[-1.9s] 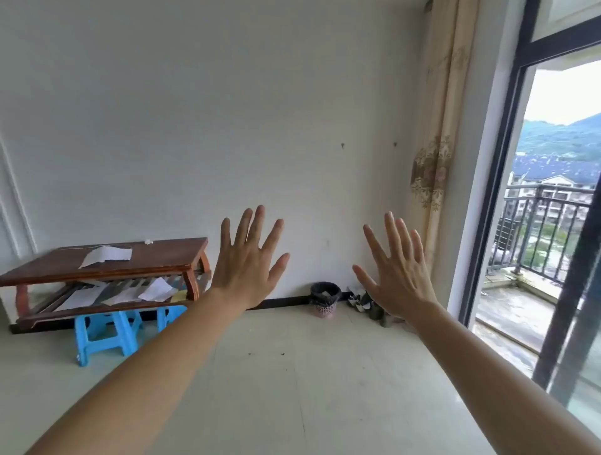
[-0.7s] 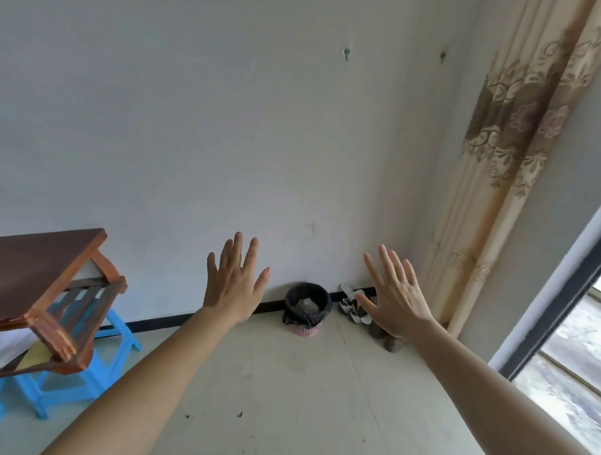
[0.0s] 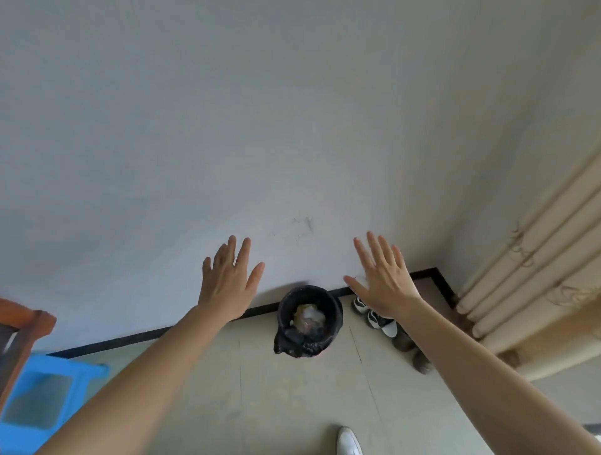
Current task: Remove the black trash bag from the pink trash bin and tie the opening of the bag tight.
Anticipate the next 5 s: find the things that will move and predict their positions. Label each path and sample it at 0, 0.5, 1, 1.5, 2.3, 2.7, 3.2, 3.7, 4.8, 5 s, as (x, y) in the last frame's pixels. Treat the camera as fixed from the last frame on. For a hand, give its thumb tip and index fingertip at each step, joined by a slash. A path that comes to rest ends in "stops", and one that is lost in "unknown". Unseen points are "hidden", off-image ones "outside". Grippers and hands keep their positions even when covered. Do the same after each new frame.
black trash bag: (308, 321) (308, 321) (306, 317) (303, 334) (313, 327) (306, 313) (258, 286) (177, 308) (194, 376) (192, 380)
left hand: (259, 262)/(245, 237) (283, 302)/(275, 300) (274, 343)/(276, 352) (272, 337)/(276, 344) (293, 308)/(295, 311) (272, 297)/(273, 306) (202, 270)/(203, 270) (129, 296)/(122, 304) (158, 390)/(145, 395) (166, 387)/(152, 397)
right hand: (347, 272)/(361, 234) (334, 299)/(346, 288) (326, 340)/(327, 338) (348, 335)/(341, 355) (338, 339)/(342, 347) (334, 302)/(336, 307) (291, 246)/(289, 242) (207, 268)/(214, 271) (219, 389)/(250, 365) (216, 393)/(247, 366)

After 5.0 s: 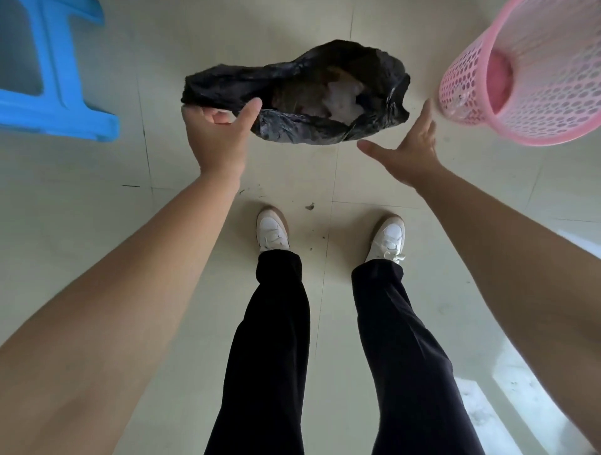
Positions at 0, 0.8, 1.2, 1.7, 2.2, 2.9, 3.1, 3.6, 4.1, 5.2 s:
black trash bag: (305, 96) (328, 64) (330, 67) (356, 77) (350, 82) (349, 99) (349, 101) (348, 91) (345, 86) (345, 85)
left hand: (255, 100)/(223, 111) outside outside outside outside (358, 9)/(364, 33) (360, 11)/(359, 39) outside/(355, 3) (330, 10)/(337, 3) outside/(338, 3)
right hand: (359, 142)/(429, 101) (354, 14)/(355, 23) outside outside/(400, 17) (375, 28)/(390, 39) (360, 58)/(374, 62) outside outside (351, 45)/outside outside/(376, 2)

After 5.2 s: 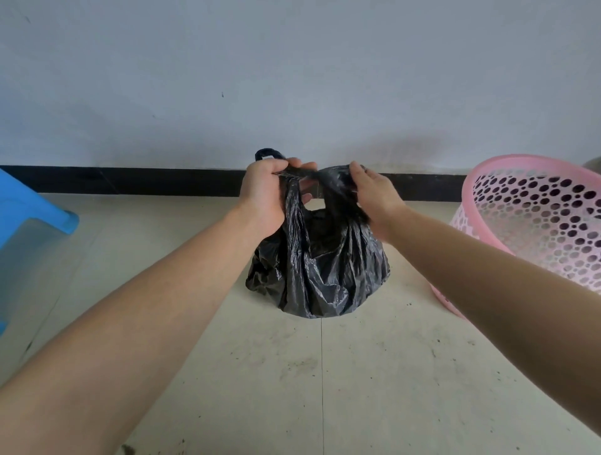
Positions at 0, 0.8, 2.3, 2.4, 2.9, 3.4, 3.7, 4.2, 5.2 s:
black trash bag: (318, 255) (317, 240) (316, 245) (316, 244) (321, 245) (330, 272) (330, 270) (327, 274) (328, 262)
left hand: (286, 166)/(299, 166) (239, 186)/(242, 199) (239, 183)/(254, 217) (247, 177)/(264, 211) (296, 166)/(300, 180) (298, 192)/(310, 194) (323, 230)/(325, 219) (333, 216)/(328, 214) (295, 178)/(312, 197)
right hand: (350, 162)/(338, 182) (402, 185)/(401, 182) (342, 189)/(338, 194) (344, 185)/(341, 193) (340, 182)/(333, 200) (338, 211)/(340, 232) (331, 218)/(344, 235) (326, 227)/(339, 238) (376, 154)/(362, 169)

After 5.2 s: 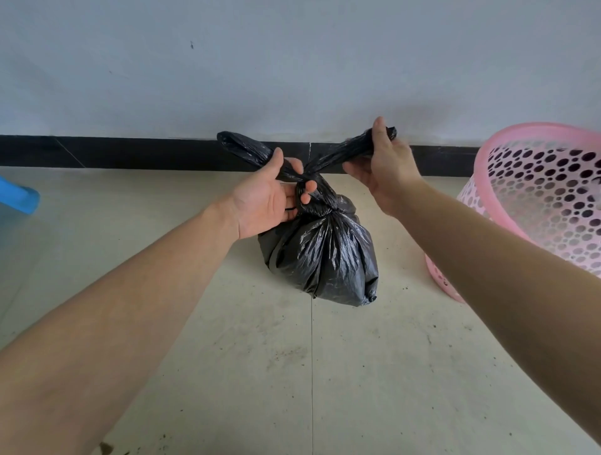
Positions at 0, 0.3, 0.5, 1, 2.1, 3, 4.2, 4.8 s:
black trash bag: (319, 247) (317, 238) (313, 230) (306, 239) (308, 245) (307, 253) (318, 250) (313, 234)
left hand: (280, 149)/(300, 173) (300, 162)/(310, 169) (304, 178)/(270, 174) (303, 200)/(274, 183) (297, 174)/(295, 158) (292, 189)/(293, 188) (288, 220)/(281, 229) (268, 208)/(275, 218)
right hand: (377, 121)/(359, 139) (378, 125)/(364, 143) (355, 151)/(366, 161) (316, 197)/(304, 191) (296, 212)/(308, 211) (310, 197)/(314, 211) (359, 230)/(374, 217) (350, 230)/(361, 193)

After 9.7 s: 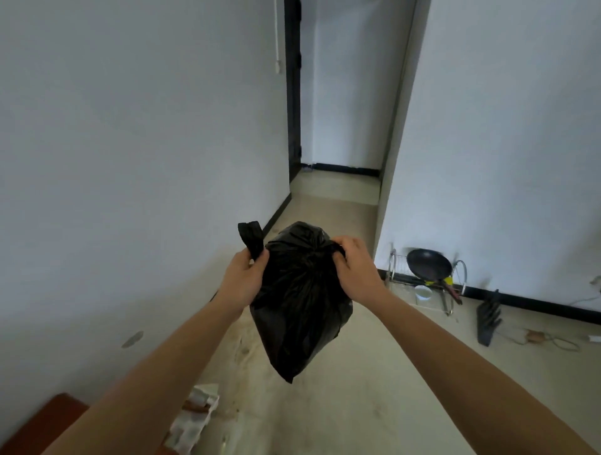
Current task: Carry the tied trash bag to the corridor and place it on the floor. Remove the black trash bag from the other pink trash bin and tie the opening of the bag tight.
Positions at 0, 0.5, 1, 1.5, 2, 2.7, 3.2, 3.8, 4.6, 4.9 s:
black trash bag: (300, 297) (294, 153) (309, 113) (299, 102) (303, 121) (298, 184) (295, 195) (303, 118) hidden hidden
left hand: (267, 247)/(272, 250) (282, 153)/(285, 155) (296, 119)/(296, 121) (293, 108)/(293, 112) (296, 120)/(296, 123) (290, 176)/(291, 176) (287, 184)/(288, 187) (309, 93)/(307, 91) (359, 90)/(369, 84) (361, 98)/(373, 90)
right hand: (336, 250)/(327, 245) (320, 162)/(315, 160) (322, 123)/(318, 122) (313, 114)/(311, 114) (312, 125)/(309, 125) (304, 177)/(303, 178) (301, 187)/(301, 189) (320, 96)/(322, 94) (360, 94)/(369, 85) (349, 104)/(355, 95)

